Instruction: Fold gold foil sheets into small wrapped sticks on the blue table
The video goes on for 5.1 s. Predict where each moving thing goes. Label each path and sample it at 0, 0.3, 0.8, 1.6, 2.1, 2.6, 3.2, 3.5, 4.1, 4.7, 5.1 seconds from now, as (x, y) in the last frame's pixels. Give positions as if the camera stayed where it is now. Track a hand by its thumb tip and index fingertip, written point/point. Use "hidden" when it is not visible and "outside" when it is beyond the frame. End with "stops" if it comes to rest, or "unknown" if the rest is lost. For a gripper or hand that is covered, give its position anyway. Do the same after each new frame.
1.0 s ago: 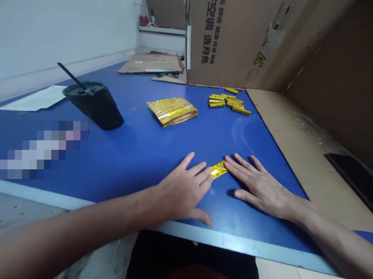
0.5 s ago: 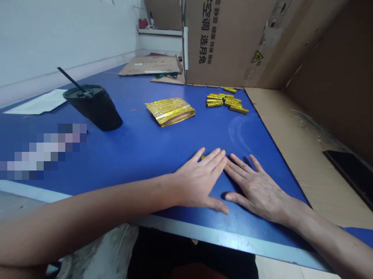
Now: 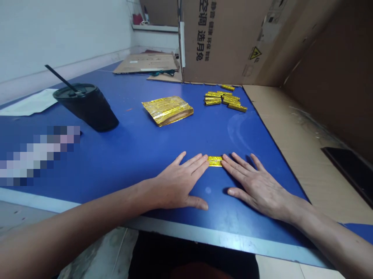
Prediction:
folded gold foil strip: (215, 161) (212, 156) (215, 156) (218, 151) (218, 151) (218, 151) (214, 149) (213, 148) (213, 144) stops
left hand: (208, 211)/(210, 164) (211, 204)/(212, 158) (211, 202)/(211, 158) (227, 185)/(215, 148) (225, 183)/(215, 147) unknown
right hand: (227, 190)/(220, 162) (215, 188)/(212, 156) (223, 183)/(220, 154) (221, 177)/(220, 150) (216, 177)/(214, 150) (224, 171)/(224, 150) (223, 165)/(226, 144) (216, 171)/(216, 149) (218, 164)/(219, 143) (218, 165)/(219, 144) unknown

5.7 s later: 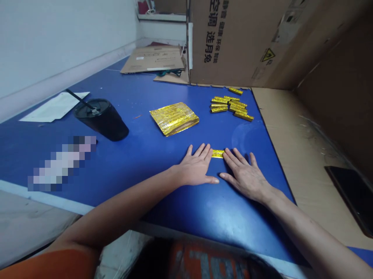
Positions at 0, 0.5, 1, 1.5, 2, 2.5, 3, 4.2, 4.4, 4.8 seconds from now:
right hand: (221, 174)/(221, 153) (218, 173)/(218, 153) (220, 172)/(221, 154) (219, 173)/(221, 154) (217, 173)/(220, 155) (217, 173)/(217, 156) (218, 176)/(218, 157) (222, 155)/(218, 154) stops

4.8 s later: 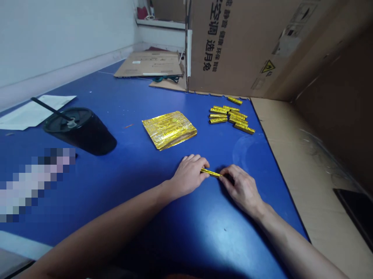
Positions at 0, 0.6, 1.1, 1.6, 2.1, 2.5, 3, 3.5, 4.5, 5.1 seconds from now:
folded gold foil strip: (212, 173) (222, 162) (223, 162) (230, 162) (233, 164) (239, 174) (228, 172) (224, 164) (225, 165) (221, 168)
left hand: (207, 173)/(207, 169) (228, 160)/(225, 161) (225, 153)/(225, 156) (223, 160)/(219, 163) (228, 167)/(227, 173) (230, 174)/(225, 181) (225, 169)/(222, 175) (224, 151)/(221, 160) (224, 157)/(214, 168) (223, 158)/(211, 168)
right hand: (221, 177)/(219, 176) (226, 170)/(224, 174) (223, 169)/(222, 178) (234, 162)/(234, 166) (233, 166)/(235, 170) (232, 168)/(237, 185) (234, 166)/(232, 185) (231, 170)/(232, 185) (237, 169)/(235, 185) (225, 174)/(228, 188)

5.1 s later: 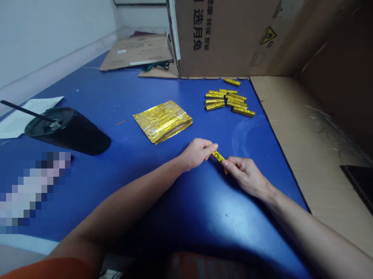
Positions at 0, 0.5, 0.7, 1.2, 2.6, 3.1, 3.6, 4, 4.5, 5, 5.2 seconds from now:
folded gold foil strip: (219, 157) (224, 161) (229, 165) (223, 158) (220, 154) (224, 149) (218, 152) (216, 154) (219, 156) (221, 151) (221, 153)
left hand: (219, 145)/(208, 157) (216, 154)/(222, 151) (220, 155)/(225, 151) (227, 153)/(217, 161) (220, 139)/(211, 149) (216, 144)/(215, 142) (225, 157)/(223, 155) (226, 157)/(220, 158) (228, 157)/(220, 161) (221, 143)/(215, 148) (221, 142)/(214, 148)
right hand: (223, 162)/(227, 176) (226, 159)/(224, 172) (229, 155)/(220, 171) (223, 161)/(223, 174) (223, 162)/(228, 178) (233, 154)/(231, 158) (225, 160)/(223, 166) (224, 161)/(223, 170) (222, 163)/(226, 175) (227, 158)/(225, 171) (226, 160)/(225, 173)

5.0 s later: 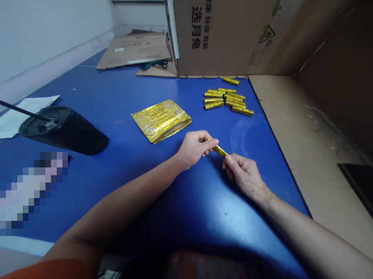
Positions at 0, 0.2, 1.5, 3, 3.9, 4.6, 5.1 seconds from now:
folded gold foil strip: (220, 150) (220, 152) (222, 149) (217, 148) (220, 154) (226, 162) (236, 159)
left hand: (220, 141)/(213, 147) (219, 141)/(213, 147) (229, 152)/(225, 153) (228, 152)/(224, 152) (223, 148)/(217, 148) (220, 167)/(218, 166) (227, 171)/(223, 167)
right hand: (226, 157)/(223, 170) (225, 159)/(224, 172) (227, 157)/(226, 167) (224, 161)/(228, 173) (222, 162)/(228, 175) (237, 151)/(236, 166) (229, 157)/(235, 176)

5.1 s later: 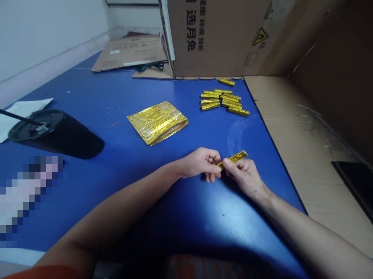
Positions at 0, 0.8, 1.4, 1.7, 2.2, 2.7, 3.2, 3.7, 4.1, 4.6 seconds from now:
folded gold foil strip: (233, 160) (223, 164) (230, 151) (235, 160) (227, 159) (222, 162) (224, 162) (226, 160) (225, 154) (225, 155)
left hand: (224, 172)/(220, 168) (225, 167)/(220, 171) (221, 154)/(218, 161) (227, 164)/(221, 170) (222, 161)/(219, 168) (222, 157)/(218, 169) (227, 165)/(220, 170) (220, 159)/(216, 169) (217, 152)/(215, 163) (224, 163)/(219, 156)
right hand: (225, 158)/(232, 177) (226, 158)/(227, 176) (229, 154)/(234, 170) (225, 158)/(231, 175) (233, 151)/(234, 167) (230, 154)/(230, 171) (226, 157)/(228, 172) (235, 151)/(230, 169) (239, 148)/(229, 165) (229, 151)/(228, 163)

